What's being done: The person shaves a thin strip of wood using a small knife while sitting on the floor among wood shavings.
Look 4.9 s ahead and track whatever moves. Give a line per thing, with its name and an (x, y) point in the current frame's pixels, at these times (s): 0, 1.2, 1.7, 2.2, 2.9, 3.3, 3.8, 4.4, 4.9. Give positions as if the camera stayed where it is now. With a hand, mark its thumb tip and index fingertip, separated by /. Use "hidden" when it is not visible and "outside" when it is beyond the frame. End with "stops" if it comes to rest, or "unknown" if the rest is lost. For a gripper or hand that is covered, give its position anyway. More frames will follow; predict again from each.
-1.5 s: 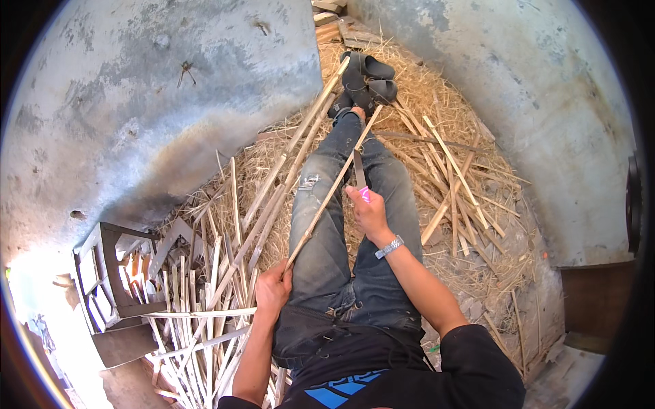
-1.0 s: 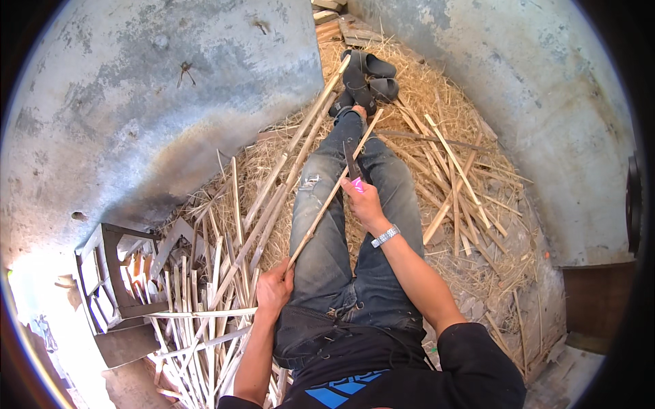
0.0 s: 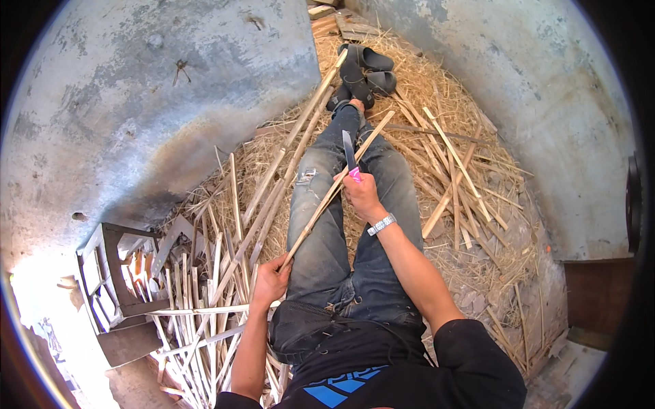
long flat bamboo strip: (310, 227) (309, 226) (308, 226) (309, 228) (316, 235) (319, 223) (320, 216) (321, 209) (328, 207)
small knife with pink handle: (353, 169) (361, 200) (359, 201) (358, 206) (358, 209) (355, 209) (344, 205) (344, 199) (345, 198)
left hand: (291, 262)/(290, 254) (289, 264)/(288, 249) (288, 264)/(287, 250) (288, 264)/(287, 249) (292, 259)/(296, 239) (296, 252)/(298, 230) (299, 249)/(300, 228) (297, 245)/(298, 228) (309, 241)/(305, 220)
right hand: (343, 179)/(335, 182) (365, 203)/(356, 216) (363, 204)/(354, 217) (361, 206)/(352, 217) (360, 206)/(354, 217) (353, 205)/(350, 221) (340, 204)/(342, 225) (343, 203)/(348, 220) (354, 188)/(352, 214)

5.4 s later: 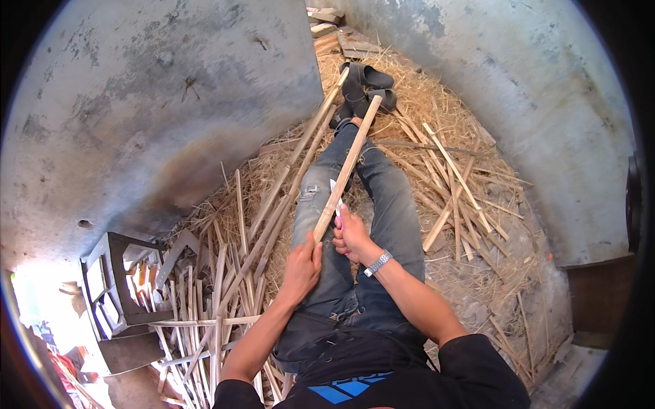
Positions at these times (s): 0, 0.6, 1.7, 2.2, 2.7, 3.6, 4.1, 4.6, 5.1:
long flat bamboo strip: (326, 217) (315, 212) (315, 211) (305, 206) (311, 212) (312, 217) (306, 251) (305, 251) (296, 259)
small knife with pink handle: (338, 210) (326, 204) (326, 206) (343, 188) (343, 208) (338, 203) (352, 196) (372, 164) (348, 170)
left hand: (320, 246)/(312, 230) (312, 234)/(316, 232) (310, 236)/(310, 231) (296, 230)/(309, 234) (293, 240)/(305, 256) (294, 246)/(302, 265) (285, 279)/(291, 297) (280, 284)/(284, 303) (278, 289)/(283, 307)
right hand: (342, 205)/(337, 226) (327, 201)/(331, 211) (323, 205)/(329, 216) (344, 189)/(345, 207) (343, 216)/(356, 214) (339, 207)/(354, 205) (354, 200)/(370, 204) (371, 171)/(388, 174) (348, 181)/(359, 197)

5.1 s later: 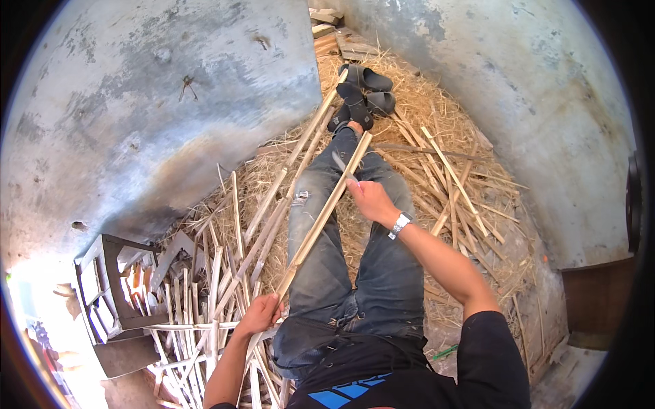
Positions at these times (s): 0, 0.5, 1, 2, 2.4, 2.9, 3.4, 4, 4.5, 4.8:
long flat bamboo strip: (295, 263) (290, 270) (289, 263) (286, 206) (289, 180) (295, 180) (320, 215) (321, 224) (326, 226) (332, 213)
small knife with pink handle: (348, 174) (377, 164) (369, 169) (414, 182) (417, 201) (397, 227) (365, 196) (329, 222) (332, 223) (335, 208)
thin bamboo sliver: hidden hidden hidden (380, 192) (367, 200) (367, 217) (380, 197) (396, 195) (384, 182) (364, 179)
left hand: (276, 294)/(281, 312) (266, 301)/(270, 319) (271, 295)/(276, 312) (283, 248)/(287, 252) (280, 220)/(285, 233) (290, 216)/(293, 225) (303, 248)/(307, 263) (306, 256)/(304, 267) (314, 258)/(307, 264) (313, 251)/(309, 259)
right hand: (348, 184)/(359, 200) (376, 165)/(391, 169) (370, 164)/(372, 186) (398, 183)/(389, 193) (400, 202)/(387, 210) (388, 220)/(375, 230) (368, 207)/(368, 212) (326, 228)/(340, 241) (332, 225)/(346, 235) (339, 212)/(343, 232)

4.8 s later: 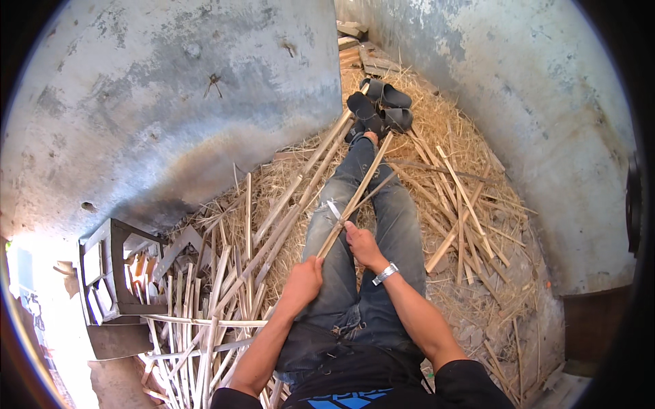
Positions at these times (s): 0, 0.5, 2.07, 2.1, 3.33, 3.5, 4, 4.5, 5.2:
long flat bamboo strip: (339, 225) (328, 233) (321, 239) (321, 242) (325, 245) (327, 245) (329, 244) (330, 242) (324, 238)
small knife with pink handle: (342, 220) (355, 219) (440, 195) (440, 194) (346, 217) (337, 231) (345, 236) (356, 221) (399, 208)
left hand: (317, 260)/(313, 268) (308, 268)/(302, 274) (300, 269)/(299, 287) (301, 271)/(299, 287) (306, 274)/(295, 282) (308, 273)/(297, 282) (309, 273)/(299, 280) (306, 273)/(302, 268) (308, 265)/(301, 272)
right hand: (345, 224)/(347, 243) (346, 227)/(360, 223) (429, 191)/(436, 207) (431, 191)/(436, 209) (351, 215)/(357, 234) (343, 230)/(350, 250) (350, 224)/(350, 250) (347, 230)/(355, 235) (385, 209)/(384, 221)

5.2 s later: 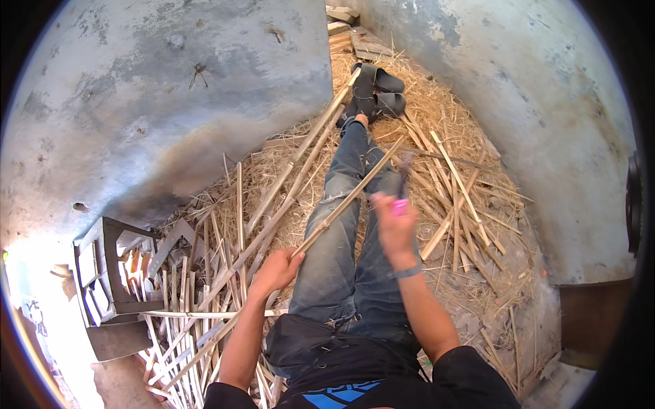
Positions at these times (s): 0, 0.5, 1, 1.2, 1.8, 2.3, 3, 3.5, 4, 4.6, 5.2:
long flat bamboo strip: (322, 225) (322, 225) (311, 237) (307, 236) (300, 258) (295, 261) (287, 270) (284, 271) (289, 259) (303, 233) (316, 209)
small knife with pink handle: (401, 195) (441, 207) (340, 218) (338, 212) (438, 158) (355, 202) (357, 202) (413, 166) (391, 168) (370, 168) (346, 185)
left hand: (305, 253)/(298, 260) (302, 259)/(299, 270) (290, 267)/(282, 273) (288, 271)/(280, 277) (278, 288)/(272, 299) (275, 291)/(269, 303) (269, 295)/(262, 304) (265, 298)/(259, 308) (270, 284)/(264, 296) (280, 263)/(274, 270) (295, 238)/(289, 246)
right hand: (386, 197)/(384, 208) (445, 204)/(426, 212) (338, 223)/(355, 229) (335, 216)/(353, 219) (433, 159)/(430, 182) (360, 202)/(375, 212) (361, 200)/(376, 207) (411, 160)/(413, 177) (394, 164)/(389, 155) (375, 171)/(370, 157) (352, 190)/(347, 174)

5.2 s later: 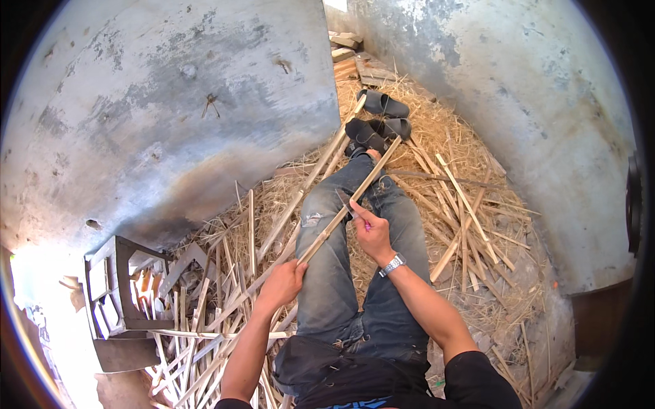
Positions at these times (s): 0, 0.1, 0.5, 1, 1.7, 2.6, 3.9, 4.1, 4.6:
long flat bamboo strip: (324, 235) (325, 235) (328, 241) (336, 241) (340, 241) (340, 236) (340, 238) stops
small knife with pink handle: (353, 212) (354, 211) (359, 221) (365, 221) (365, 225) (354, 237) (350, 239) (352, 240) (372, 223)
left hand: (305, 264)/(299, 271) (304, 264)/(298, 271) (306, 267)/(299, 271) (314, 267)/(307, 272) (321, 266)/(312, 270) (322, 264)/(314, 270) (323, 264)/(313, 270) (324, 265)/(314, 271) (319, 266)/(311, 278)
right hand: (359, 216)/(354, 201) (359, 216)/(354, 202) (362, 224)/(359, 212) (369, 225)/(363, 214) (369, 229)/(365, 217) (359, 238)/(353, 227) (354, 240)/(348, 229) (356, 240)/(349, 230) (361, 222)/(360, 218)

